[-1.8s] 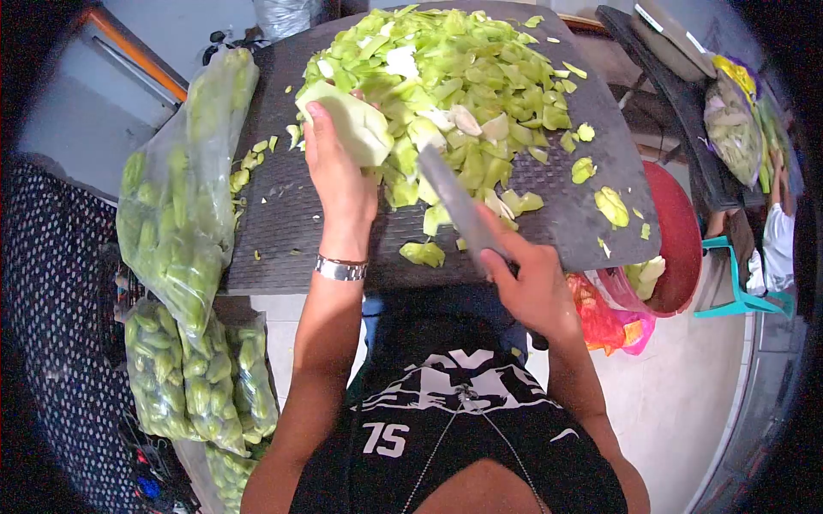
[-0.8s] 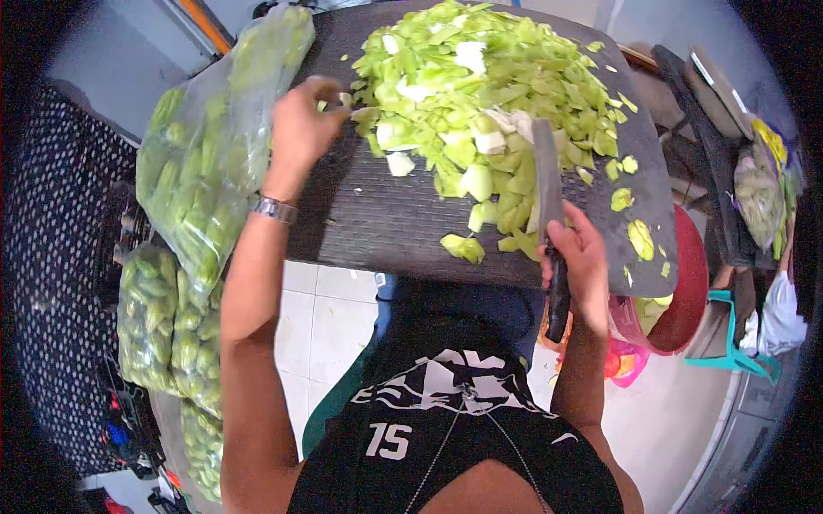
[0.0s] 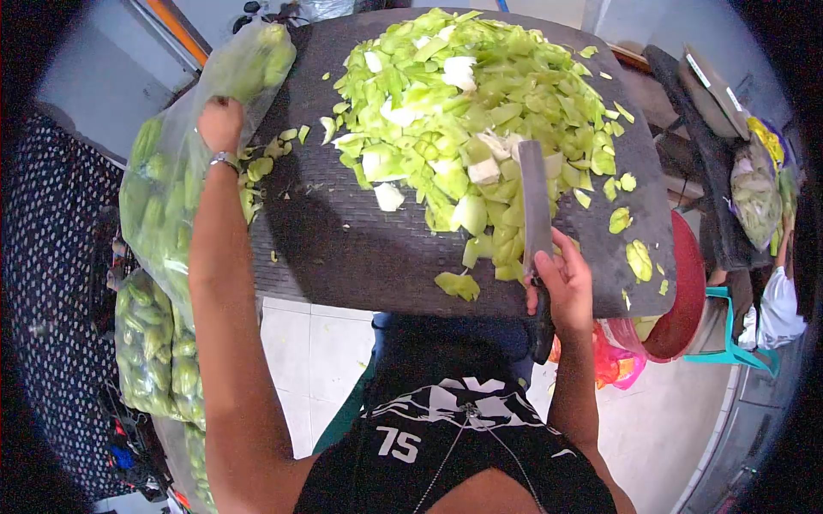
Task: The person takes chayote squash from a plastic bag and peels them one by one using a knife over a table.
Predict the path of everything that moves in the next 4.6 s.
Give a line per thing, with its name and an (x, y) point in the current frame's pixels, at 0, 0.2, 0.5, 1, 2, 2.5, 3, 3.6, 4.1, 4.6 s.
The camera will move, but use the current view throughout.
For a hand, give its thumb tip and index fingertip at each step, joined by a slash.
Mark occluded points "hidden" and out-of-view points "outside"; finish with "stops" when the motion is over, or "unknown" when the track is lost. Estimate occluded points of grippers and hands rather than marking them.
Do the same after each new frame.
large knife with black handle: (538, 244) (535, 242) (535, 238) (534, 236) (534, 242) (554, 200) (538, 173) (483, 226) (487, 176) (515, 168)
whole chayote squash: hidden hidden hidden hidden (238, 93) (362, 114) (478, 219) (480, 181) (494, 212) (440, 181)
left hand: (232, 99)/(223, 102) (216, 92)/(205, 89) (233, 87)/(234, 80) (238, 89)/(236, 88) (237, 120)/(232, 84) (344, 94)/(356, 98) (513, 257)/(511, 192) (494, 215)/(478, 155) (501, 240)/(483, 187) (395, 149)/(439, 138)
right hand: (538, 253)/(541, 230) (535, 251)/(538, 229) (535, 249)/(537, 227) (535, 249)/(539, 228) (536, 254)/(536, 230) (523, 228)/(496, 194) (502, 190)/(501, 188) (489, 260)/(518, 149) (517, 217)/(523, 180) (514, 192)/(503, 204)

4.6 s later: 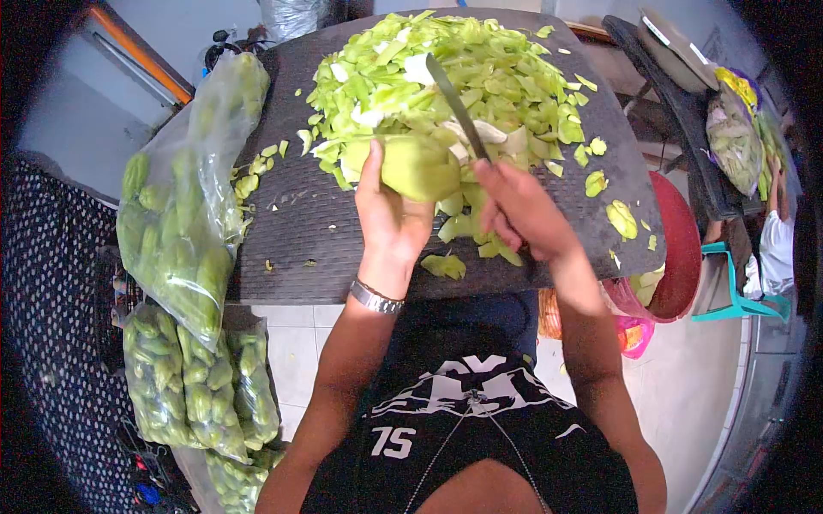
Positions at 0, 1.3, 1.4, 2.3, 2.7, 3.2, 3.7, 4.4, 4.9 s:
large knife with black handle: (476, 144) (467, 204) (487, 185) (443, 239) (500, 166) (489, 159) (503, 166) (483, 206) (479, 212)
whole chayote squash: (409, 167) (439, 213) (430, 220) (435, 210) (408, 209) (407, 194) (421, 208) (442, 238) (438, 239)
left hand: (363, 143)/(403, 129) (460, 266)/(441, 196) (456, 265)/(437, 197) (442, 251)/(430, 190) (437, 249)/(414, 187) (394, 213)/(416, 165) (404, 192)/(430, 181) (474, 267)/(460, 192) (461, 274)/(457, 216)
right hand: (477, 164)/(472, 180) (482, 219)/(505, 164) (502, 204)/(525, 168) (462, 265)/(500, 218) (518, 183)/(545, 195) (514, 190)/(523, 204) (517, 200)/(524, 224) (495, 232)/(528, 201) (491, 228)/(522, 210)

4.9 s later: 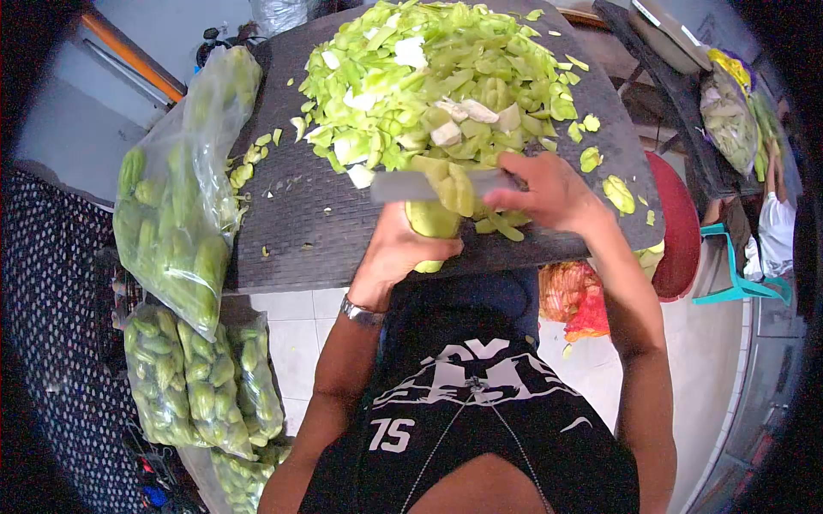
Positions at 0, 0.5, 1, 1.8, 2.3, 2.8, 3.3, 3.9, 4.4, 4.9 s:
large knife with black handle: (473, 185) (513, 124) (502, 131) (453, 223) (488, 153) (450, 205) (434, 230) (532, 143) (429, 238) (433, 220)
whole chayote squash: (433, 213) (415, 186) (463, 224) (449, 198) (434, 209) (432, 187) (437, 183) (425, 201) (423, 189) (428, 191)
left hand: (458, 248)/(452, 190) (344, 165)/(409, 145) (438, 194)/(473, 189) (393, 203)/(446, 192) (395, 190)/(448, 186) (396, 173)/(440, 165) (399, 172)/(442, 163) (382, 182)/(438, 174) (390, 167)/(430, 160) (390, 175)/(434, 167)
right hand: (486, 199)/(517, 183) (525, 139)/(515, 179) (474, 168)/(478, 168) (471, 241)/(507, 207) (500, 169)/(527, 166) (468, 225)/(503, 208) (451, 257)/(492, 215) (535, 126)/(528, 178) (442, 263)/(480, 220) (456, 237)/(489, 204)

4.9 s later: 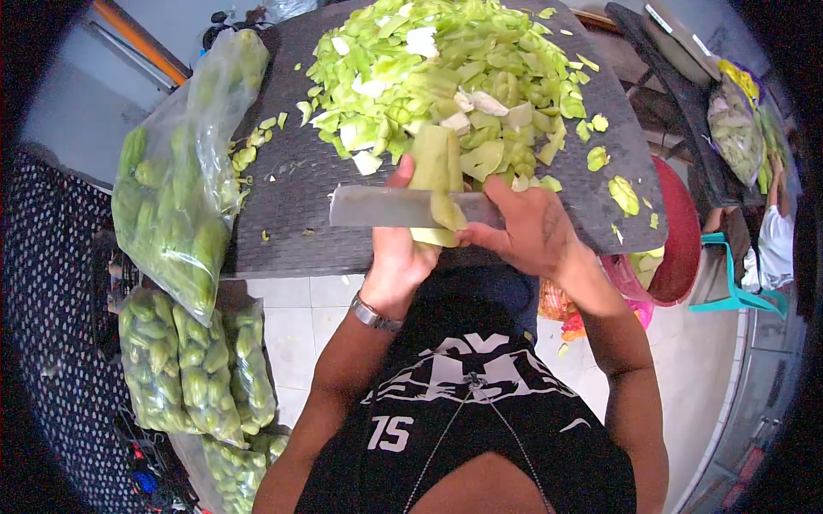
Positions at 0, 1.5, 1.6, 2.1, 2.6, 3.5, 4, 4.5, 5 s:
large knife with black handle: (440, 209) (426, 217) (430, 209) (434, 215) (529, 135) (439, 206) (436, 230) (525, 133) (480, 170)
whole chayote squash: (436, 180) (420, 171) (422, 169) (436, 168) (427, 187) (439, 175) (443, 180) (425, 175) (435, 193)
left hand: (399, 161)/(443, 156) (391, 142)/(431, 139) (390, 144)/(429, 137) (402, 145)/(446, 140) (391, 157)/(437, 146) (396, 158)/(433, 152) (412, 149)/(452, 147) (393, 145)/(430, 140) (405, 160)/(458, 161)
right hand: (463, 227)/(497, 197) (444, 242)/(475, 200) (454, 224)/(483, 190) (459, 243)/(485, 204) (533, 145)/(539, 159) (464, 231)/(492, 198) (461, 255)/(484, 207) (530, 153)/(539, 161) (497, 189)/(522, 166)

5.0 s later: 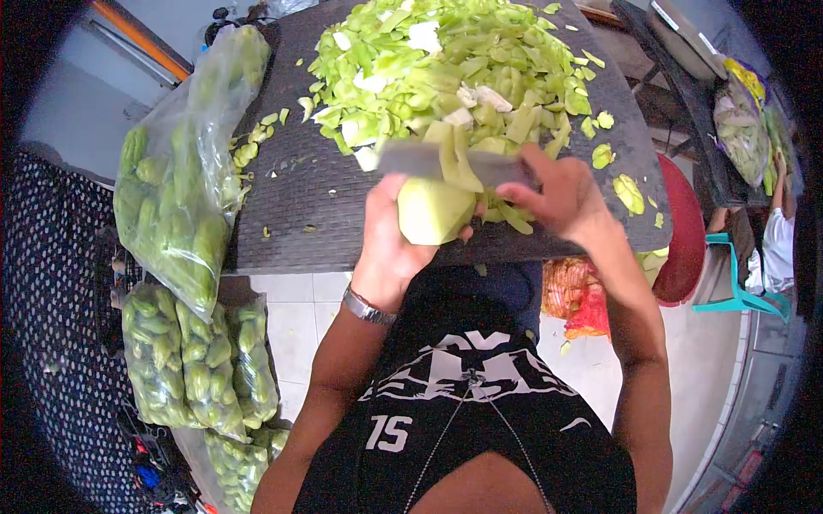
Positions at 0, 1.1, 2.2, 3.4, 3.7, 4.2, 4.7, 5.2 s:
large knife with black handle: (482, 167) (483, 165) (452, 219) (447, 232) (551, 161) (447, 221) (461, 200) (472, 209)
whole chayote squash: (436, 190) (447, 201) (449, 179) (445, 180) (448, 192) (454, 176) stops
left hand: (405, 157)/(459, 158) (414, 164)/(467, 169) (402, 145)/(457, 140) (415, 147)/(452, 148) (421, 160)/(467, 157) (415, 149)/(457, 142) (462, 211)/(471, 172) (466, 230)/(466, 180)
right hand: (499, 187)/(525, 163) (504, 183)/(523, 171) (477, 246)/(506, 205) (469, 258)/(496, 197) (539, 155)/(541, 162) (475, 240)/(499, 200) (495, 227)/(515, 204) (505, 229)/(528, 183)

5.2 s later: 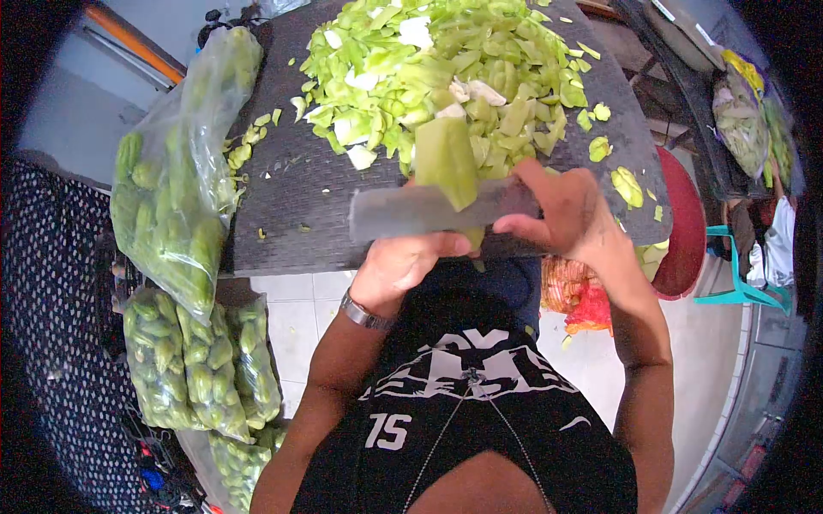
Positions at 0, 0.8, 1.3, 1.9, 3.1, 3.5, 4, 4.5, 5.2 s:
large knife with black handle: (465, 206) (457, 213) (507, 165) (433, 231) (438, 223) (530, 127) (435, 233) (479, 177) (564, 134)
whole chayote squash: (447, 173) (444, 183) (418, 180) (430, 178) (442, 175) (422, 194) (431, 174) (430, 190) (432, 198)
left hand: (459, 228)/(459, 176) (470, 245)/(456, 188) (402, 160)/(424, 149) (404, 150)/(444, 149) (404, 152)/(446, 143) (386, 161)/(438, 158) (399, 146)/(441, 145) (396, 153)/(441, 152) (399, 166)/(449, 166)
right hand: (500, 225)/(522, 178) (488, 224)/(518, 192) (530, 163)/(511, 204) (460, 251)/(493, 211) (470, 251)/(491, 202) (550, 157)/(564, 165) (461, 263)/(486, 204) (502, 208)/(524, 193) (573, 120)/(558, 169)

